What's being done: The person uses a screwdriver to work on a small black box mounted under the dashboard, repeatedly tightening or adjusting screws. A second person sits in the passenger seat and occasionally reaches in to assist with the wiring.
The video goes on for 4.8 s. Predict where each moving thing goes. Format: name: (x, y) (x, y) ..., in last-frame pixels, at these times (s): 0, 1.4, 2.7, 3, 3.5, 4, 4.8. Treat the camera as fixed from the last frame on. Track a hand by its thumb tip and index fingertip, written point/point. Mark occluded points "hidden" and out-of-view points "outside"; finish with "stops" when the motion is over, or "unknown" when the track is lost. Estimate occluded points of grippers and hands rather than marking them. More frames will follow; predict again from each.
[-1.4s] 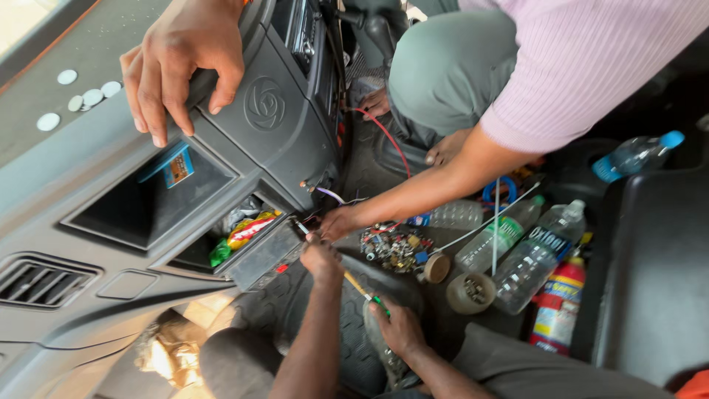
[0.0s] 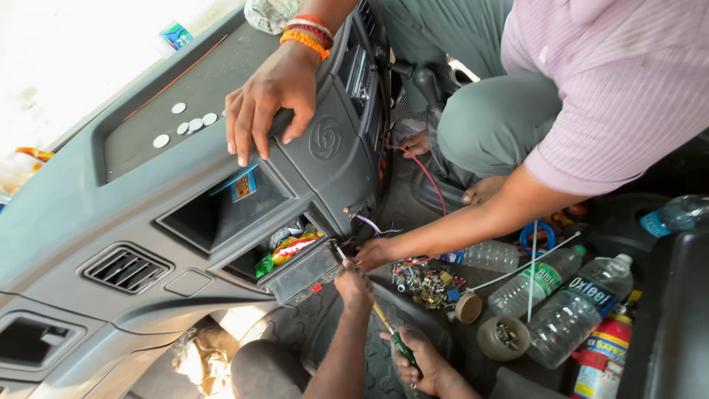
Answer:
left hand: (345, 257)/(355, 260) (349, 264)/(355, 268) (347, 272)/(363, 278) (355, 272)/(363, 275) (354, 264)/(362, 269) (352, 264)/(364, 272) (345, 265)/(355, 270)
right hand: (402, 325)/(380, 337) (404, 340)/(396, 349) (399, 326)/(382, 333) (391, 332)/(397, 330) (397, 331)/(394, 336) (404, 334)/(399, 339) (398, 330)/(385, 352)

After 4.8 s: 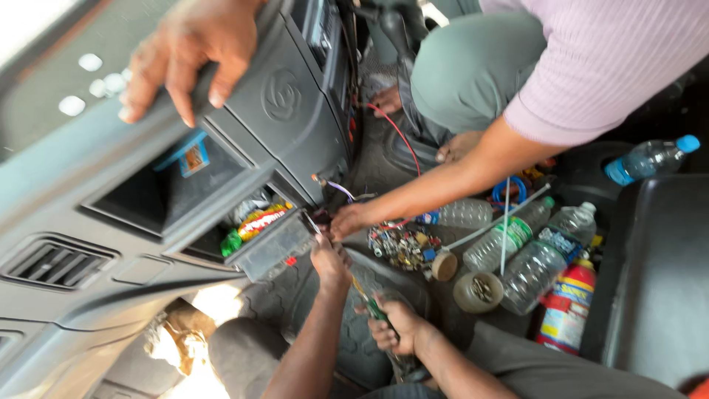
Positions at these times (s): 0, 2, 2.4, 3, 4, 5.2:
long screwdriver with yellow shaft and green handle: (351, 279) (365, 273) (354, 278) (352, 278) (355, 282) (360, 279)
left hand: (320, 233)/(330, 238) (326, 224)/(335, 224) (322, 232)/(329, 223) (322, 235)/(326, 230) (333, 230)/(331, 223) (328, 229)/(337, 229)
right hand: (378, 292)/(366, 314) (378, 279)/(377, 283) unknown

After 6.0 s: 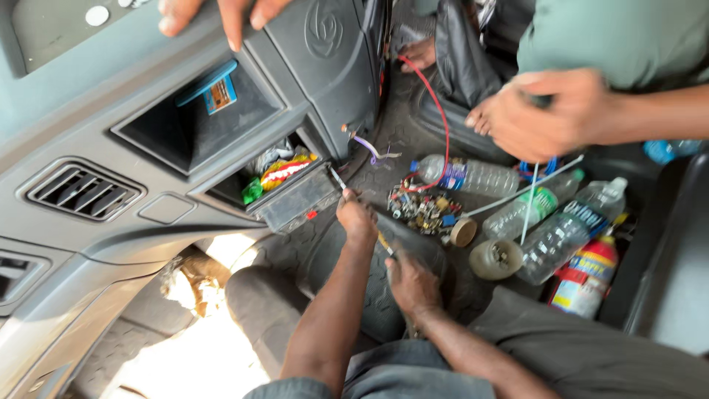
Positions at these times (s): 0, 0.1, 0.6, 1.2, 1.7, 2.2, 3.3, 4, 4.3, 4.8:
long screwdriver with yellow shaft and green handle: (378, 235) (374, 233) (372, 236) (369, 237) (372, 230) (371, 228) (360, 226) (359, 219) (363, 221) (361, 227)
right hand: (391, 258)/(393, 250) (390, 258)/(386, 253) (391, 257)/(386, 254) (392, 258)/(384, 258) (389, 258)/(394, 245) (393, 254)/(389, 246) (378, 251)/(367, 243) (381, 238)/(363, 245) (374, 249)/(382, 231) (377, 244)/(367, 247)

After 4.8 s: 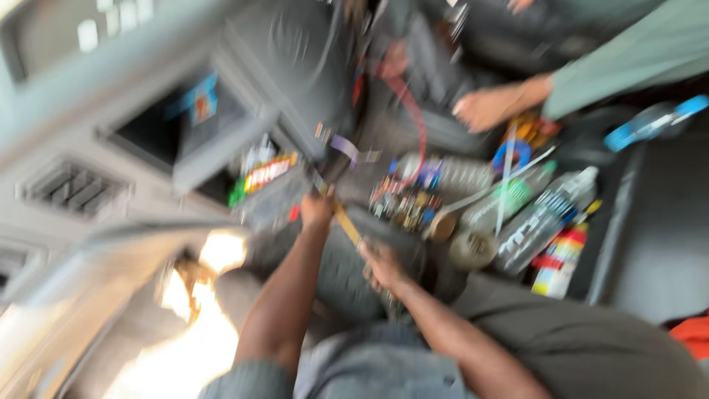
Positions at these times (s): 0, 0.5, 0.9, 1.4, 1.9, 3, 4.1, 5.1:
long screwdriver with yellow shaft and green handle: (348, 227) (349, 226) (349, 228) (347, 222) (344, 223) (364, 217) (501, 219) (505, 234)
left hand: (336, 181)/(336, 192) (334, 183)/(338, 190) (334, 182)/(337, 187) (331, 175)/(334, 181) (336, 190)/(323, 176) (320, 238)/(316, 234) (513, 49)/(510, 31) (525, 241)/(538, 239)
right hand: (363, 242)/(355, 247) (370, 241)/(353, 247) (358, 244)/(356, 235) (352, 228)/(351, 222) (346, 234)/(337, 240) (366, 230)/(371, 241) (505, 228)/(501, 240) (507, 232)/(503, 245)

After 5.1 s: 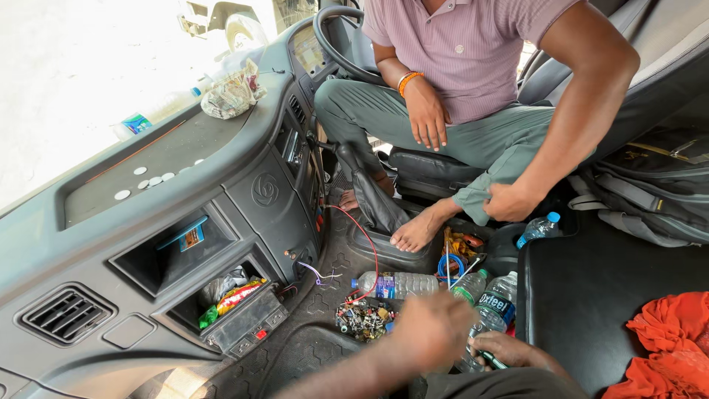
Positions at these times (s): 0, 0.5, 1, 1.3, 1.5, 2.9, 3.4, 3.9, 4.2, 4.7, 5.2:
long screwdriver with yellow shaft and green handle: (468, 342) (457, 330) (453, 326) (457, 329) (459, 331) (476, 333) (486, 349) outside outside (551, 371) (512, 363)
left hand: (462, 329)/(470, 325) outside/(484, 398) (480, 398)/(484, 395) outside/(484, 395) outside/(486, 395) (330, 255)/(371, 253) unknown
right hand: (469, 339)/(469, 355) (467, 338)/(471, 354) (466, 338)/(469, 354) (467, 339)/(471, 355) (467, 339)/(472, 355) (490, 348)/(494, 368) (495, 359)/(502, 372) outside outside (557, 387)/(562, 396) (540, 392)/outside

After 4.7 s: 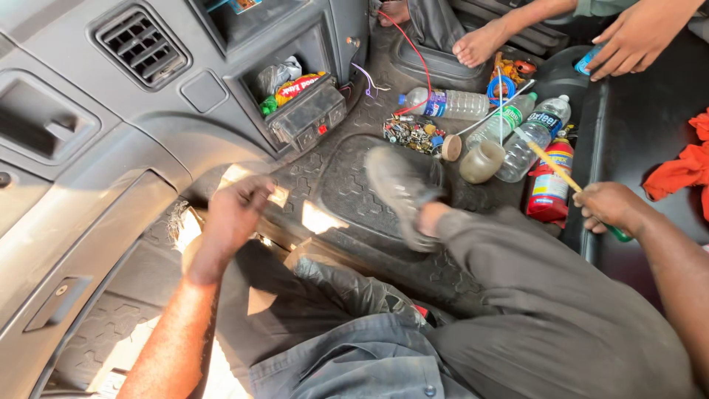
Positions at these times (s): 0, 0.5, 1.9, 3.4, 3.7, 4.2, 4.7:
long screwdriver with yellow shaft and green handle: (573, 184) (533, 183) (482, 212) (392, 197) (389, 198) (396, 202) (388, 202)
left hand: (271, 191)/(272, 185) (267, 185)/(266, 181) (365, 139)/(367, 132) (323, 150)/(330, 149) (327, 150)/(335, 149) (320, 156)/(315, 157) (319, 158)/(314, 156)
right hand: (575, 195)/(575, 203) (554, 203)/(553, 213) (506, 242)/(510, 245) (410, 211)/(413, 206) (410, 218)/(413, 211) (411, 227)/(414, 221) (401, 228)/(405, 224)

